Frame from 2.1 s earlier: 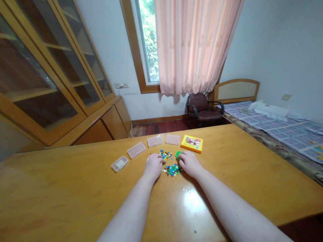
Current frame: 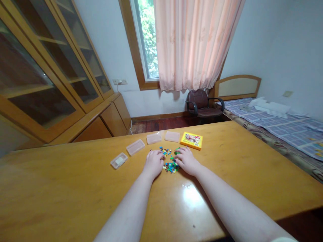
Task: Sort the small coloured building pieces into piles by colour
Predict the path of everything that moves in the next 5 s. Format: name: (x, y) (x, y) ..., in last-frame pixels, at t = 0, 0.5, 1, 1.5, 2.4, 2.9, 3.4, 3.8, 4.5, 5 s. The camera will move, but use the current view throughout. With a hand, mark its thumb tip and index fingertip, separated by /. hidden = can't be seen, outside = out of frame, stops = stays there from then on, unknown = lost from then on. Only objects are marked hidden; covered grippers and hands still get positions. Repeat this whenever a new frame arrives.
left hand: (161, 160)/(165, 160) (160, 160)/(166, 155) (161, 161)/(167, 156) (163, 162)/(170, 158) (162, 159)/(168, 157) (165, 162)/(171, 162) (163, 161)/(170, 161) (163, 161)/(169, 161) (166, 163)/(173, 164) (164, 162)/(170, 165)

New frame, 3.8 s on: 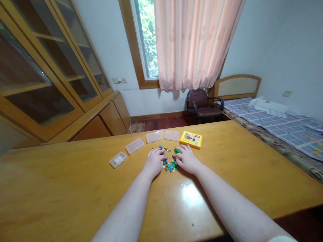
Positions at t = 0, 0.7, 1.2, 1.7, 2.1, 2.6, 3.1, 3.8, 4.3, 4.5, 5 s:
right hand: (176, 161)/(172, 158) (179, 161)/(173, 161) (177, 161)/(172, 162) (176, 166)/(169, 165) (178, 157)/(175, 157) (178, 160)/(174, 162) (177, 159)/(174, 161) (178, 163)/(173, 165) (178, 159)/(174, 161) (178, 159)/(174, 161) (179, 157)/(176, 158)

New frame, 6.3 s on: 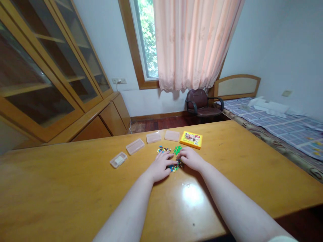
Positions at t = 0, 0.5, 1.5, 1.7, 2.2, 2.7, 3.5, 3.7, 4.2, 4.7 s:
left hand: (168, 168)/(178, 164) (165, 162)/(171, 160) (165, 162)/(171, 160) (162, 160)/(168, 160) (163, 160)/(168, 163) (166, 161)/(171, 164) (165, 161)/(172, 162) (165, 161)/(171, 163) (165, 161)/(170, 166) (168, 163)/(171, 168)
right hand: (183, 157)/(178, 160) (182, 157)/(179, 160) (182, 156)/(177, 157) (180, 158)/(175, 159) (178, 161)/(173, 162) (178, 161)/(173, 163) (178, 159)/(175, 159) (177, 161)/(173, 162) (177, 162)/(173, 165) (177, 163)/(172, 165)

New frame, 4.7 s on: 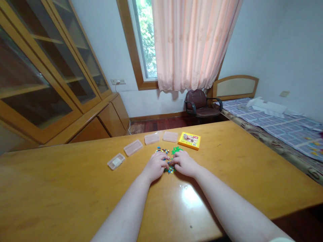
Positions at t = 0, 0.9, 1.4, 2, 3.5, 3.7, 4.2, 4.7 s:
left hand: (166, 165)/(169, 170) (163, 162)/(169, 163) (165, 165)/(170, 168) (165, 165)/(169, 169) (163, 162)/(168, 165) (163, 163)/(169, 166) (164, 164)/(171, 163) (164, 164)/(171, 159)
right hand: (175, 165)/(170, 167) (176, 163)/(173, 166) (177, 162)/(174, 165) (176, 164)/(172, 168) (177, 160)/(174, 162) (179, 157)/(177, 159) (179, 159)/(175, 160) (179, 160)/(176, 162)

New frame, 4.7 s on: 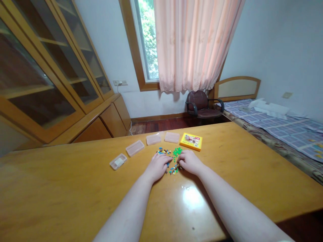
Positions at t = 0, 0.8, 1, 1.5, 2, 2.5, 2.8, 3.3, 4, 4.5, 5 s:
green building pieces: (178, 152) (178, 150) (179, 151) (179, 150) (178, 151) (178, 151) (181, 151) (184, 148) (187, 151) stops
mixed-colour building pieces: (174, 169) (175, 168) (175, 168) (175, 168) (175, 168) (175, 168) (170, 170) (173, 168) (172, 168) (178, 167) (180, 166)
left hand: (166, 164)/(173, 159) (163, 162)/(169, 157) (164, 162)/(171, 158) (164, 162)/(171, 159) (164, 162)/(171, 159) (163, 162)/(171, 158) (164, 162)/(170, 159) (164, 162)/(171, 159) (164, 162)/(171, 159) (168, 164)/(174, 159) (170, 170)/(179, 167)
right hand: (181, 161)/(177, 163) (183, 155)/(179, 153) (187, 152)/(183, 153) (185, 156)/(182, 158) (184, 157)/(181, 159) (177, 157)/(177, 148) (170, 166)/(170, 152) (173, 158)/(174, 149) (176, 163)/(174, 153) (189, 159)/(185, 154) (185, 168)/(182, 158)

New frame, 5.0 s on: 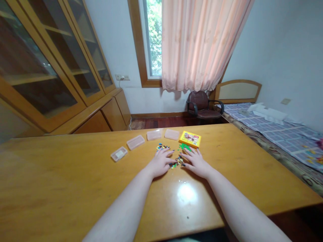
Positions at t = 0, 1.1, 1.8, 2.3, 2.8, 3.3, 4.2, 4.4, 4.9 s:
mixed-colour building pieces: (178, 162) (175, 164) (172, 165) (169, 163) (172, 165) (171, 165) (174, 165) stops
left hand: (168, 165)/(177, 163) (166, 163)/(174, 162) (165, 160)/(171, 160) (163, 157)/(168, 158) (166, 161)/(170, 164) (163, 158)/(168, 160) (166, 161)/(173, 160) (165, 160)/(172, 157) (165, 160)/(172, 157)
right hand: (183, 164)/(180, 154) (182, 165)/(179, 160) (175, 169)/(173, 156) (173, 167)/(171, 157) (177, 170)/(173, 162) (174, 171)/(171, 161) (177, 166)/(174, 159) stops

